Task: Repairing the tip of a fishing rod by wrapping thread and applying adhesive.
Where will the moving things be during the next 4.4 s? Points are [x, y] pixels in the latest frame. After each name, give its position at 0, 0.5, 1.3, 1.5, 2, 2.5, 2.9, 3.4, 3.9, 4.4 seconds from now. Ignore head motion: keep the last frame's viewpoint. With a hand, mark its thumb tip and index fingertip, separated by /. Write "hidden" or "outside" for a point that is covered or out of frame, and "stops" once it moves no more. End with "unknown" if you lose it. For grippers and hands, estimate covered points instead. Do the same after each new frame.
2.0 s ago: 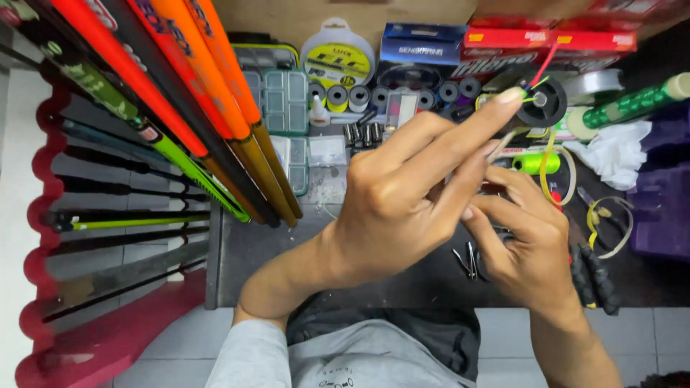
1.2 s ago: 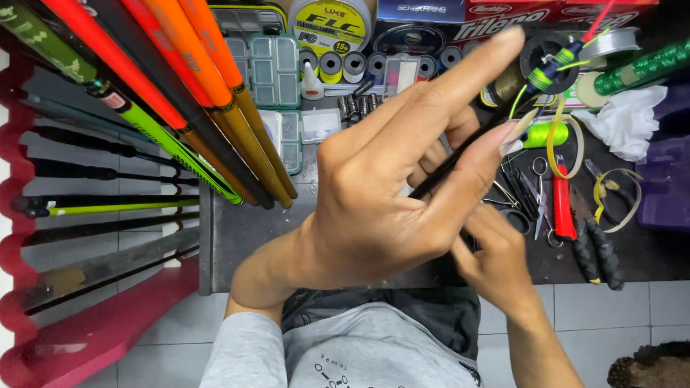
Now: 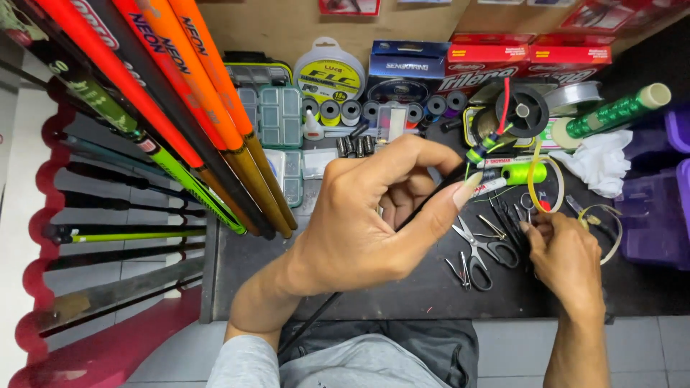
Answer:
black fishing rod with green-wrapped tip: [415, 216] [413, 221] [414, 198] [417, 191] [422, 179] [433, 176] [430, 172] [439, 179] [438, 177] [441, 182]
slim all-steel scissors: [527, 219] [528, 215] [567, 173] [565, 165] [561, 153] [570, 151] [565, 142] [580, 149] [565, 161] [579, 159]
left hand: [469, 193]/[459, 178] [474, 192]/[457, 181] [479, 164]/[482, 142] [479, 159]/[482, 137] [476, 148]/[479, 128] [483, 145]/[485, 124] [479, 138]/[478, 123] [491, 149]/[488, 134] [490, 152]/[487, 128] [494, 152]/[492, 128]
right hand: [526, 227]/[538, 223] [532, 224]/[540, 234] [500, 141]/[525, 138] [501, 140]/[526, 135] [501, 120]/[523, 120] [502, 120]/[520, 119] [497, 113]/[518, 112] [513, 124]/[532, 121] [517, 119]/[527, 125] [515, 126]/[534, 123]

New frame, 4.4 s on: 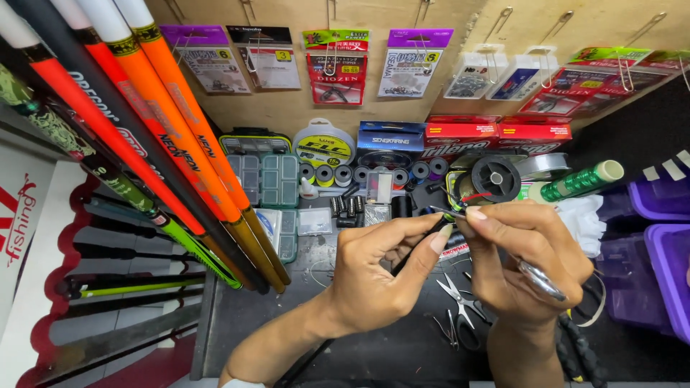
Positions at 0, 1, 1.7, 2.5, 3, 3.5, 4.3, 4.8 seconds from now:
black fishing rod with green-wrapped tip: [401, 264] [398, 271] [400, 275] [398, 278] [404, 278] [402, 276] [401, 278] [398, 272]
slim all-steel scissors: [507, 254] [504, 257] [515, 262] [516, 269] [522, 272] [512, 271] [518, 267] [508, 269]
left hand: [443, 241]/[443, 219] [439, 243]/[439, 224] [445, 251]/[444, 224] [441, 252]/[442, 237] [448, 256]/[445, 241] [447, 246]/[442, 232] [444, 251]/[445, 227] [439, 246]/[440, 230]
right hand: [462, 217]/[475, 217] [459, 216]/[474, 220] [465, 224]/[484, 226] [463, 230]/[479, 228] [467, 230]/[483, 232] [460, 228]/[477, 232] [466, 228]/[480, 227] [456, 230]/[470, 232]

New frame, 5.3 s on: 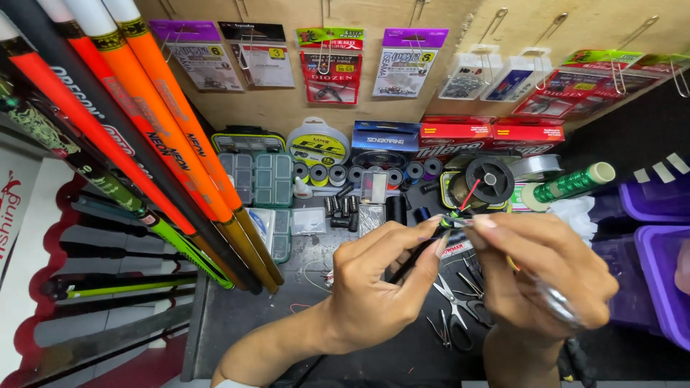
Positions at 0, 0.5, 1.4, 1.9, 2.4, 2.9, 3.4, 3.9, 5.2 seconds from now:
black fishing rod with green-wrapped tip: [399, 275] [396, 278] [398, 282] [394, 283] [388, 269] [398, 260] [376, 282] [354, 321] [355, 341]
slim all-steel scissors: [517, 268] [510, 271] [534, 281] [512, 278] [491, 262] [566, 281] [519, 262] [512, 288] hidden
metal nail clipper: [471, 285] [471, 285] [471, 285] [471, 285] [471, 285] [471, 285] [471, 285] [471, 285] [442, 288]
left hand: [438, 245]/[438, 226] [438, 249]/[440, 231] [442, 252]/[439, 232] [438, 253]/[441, 233] [427, 235]/[425, 220] [444, 237]/[427, 210] [427, 251]/[423, 223] [399, 287]/[379, 253] [377, 286]/[387, 286]
right hand: [465, 224]/[482, 226] [455, 226]/[465, 227] [476, 238]/[496, 238] [455, 234]/[469, 232] [449, 227]/[461, 228] [508, 231]/[536, 230] [501, 269]/[508, 265] [506, 288]/[519, 289] [444, 301]/[450, 304]

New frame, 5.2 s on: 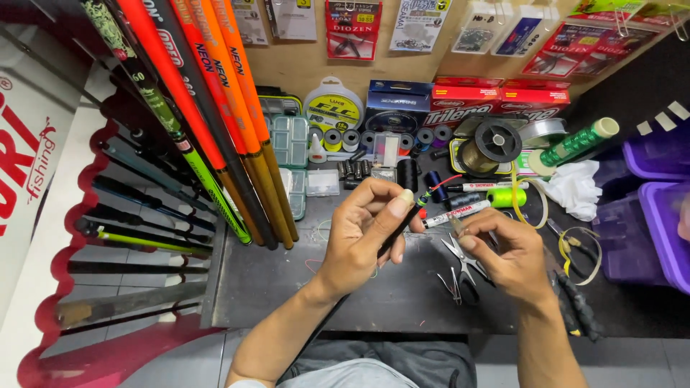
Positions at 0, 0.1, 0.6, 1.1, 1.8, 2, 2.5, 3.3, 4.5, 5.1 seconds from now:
black fishing rod with green-wrapped tip: [379, 253] [382, 251] [374, 243] [372, 244] [378, 233] stops
metal nail clipper: [457, 224] [453, 209] [452, 164] [452, 179] [451, 214] [450, 214] [447, 216] [471, 206] [438, 218] [436, 213]
left hand: [400, 200]/[409, 204] [405, 196]/[413, 200] [395, 196]/[407, 202] [406, 205]/[412, 217] [410, 207]/[421, 213] [412, 207]/[421, 211] [412, 208]/[422, 213] [413, 208]/[405, 163] [412, 210]/[414, 193] [410, 210]/[413, 192]
right hand: [459, 237]/[464, 241] [452, 219]/[457, 225] [458, 177]/[455, 184] [461, 189]/[455, 190] [441, 235]/[480, 220] [438, 234]/[478, 219] [435, 232]/[477, 222] [463, 222]/[506, 203] [420, 234]/[458, 229] [423, 229]/[453, 225]

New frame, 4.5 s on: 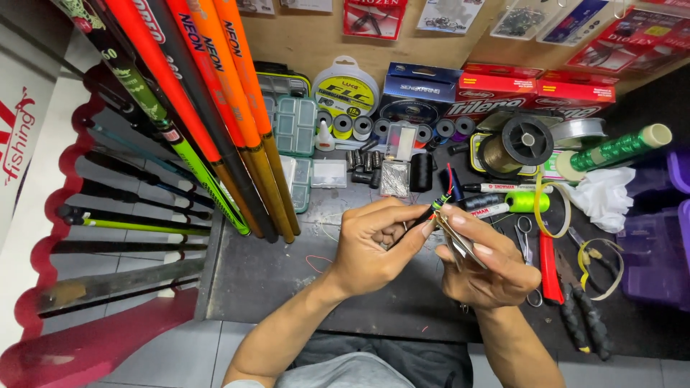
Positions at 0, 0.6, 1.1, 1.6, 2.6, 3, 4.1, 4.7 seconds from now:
black fishing rod with green-wrapped tip: [390, 248] [390, 247] [390, 245] [387, 242] [373, 261] [380, 255] [381, 265] [371, 267]
metal nail clipper: [457, 239] [456, 235] [451, 233] [481, 203] [442, 263] stops
left hand: [426, 225]/[431, 206] [424, 224]/[430, 205] [426, 222]/[430, 202] [427, 231]/[412, 182] [417, 218]/[433, 208] [407, 206]/[422, 233] [430, 222]/[431, 206] [433, 228]/[422, 214]
right hand: [433, 251]/[478, 252] [437, 247]/[473, 247] [431, 245]/[465, 243] [462, 211]/[501, 187] [444, 223]/[430, 206] [438, 206]/[408, 190] [449, 196]/[418, 186] [439, 198]/[417, 189]

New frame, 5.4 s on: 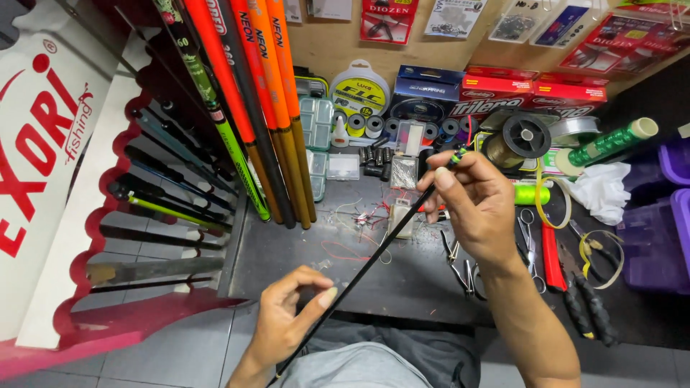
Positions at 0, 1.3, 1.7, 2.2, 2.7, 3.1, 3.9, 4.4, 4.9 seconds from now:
black fishing rod with green-wrapped tip: [372, 259] [376, 254] [344, 295] [338, 297] [355, 277] [347, 248] [356, 236] stops
left hand: [329, 295]/[331, 288] [300, 362]/[299, 352] [342, 320]/[330, 308] [370, 281]/[372, 266] [391, 246]/[401, 231] [386, 202]/[399, 187] [390, 173]/[404, 166] [393, 187]/[403, 183] [392, 183]/[396, 185]
right hand: [439, 176]/[433, 167] [515, 71]/[521, 81] [433, 184]/[433, 171] [402, 241]/[384, 238] [421, 220]/[398, 219] [475, 152]/[426, 152] [501, 127]/[479, 132] [544, 119]/[526, 127] [614, 167]/[591, 174]

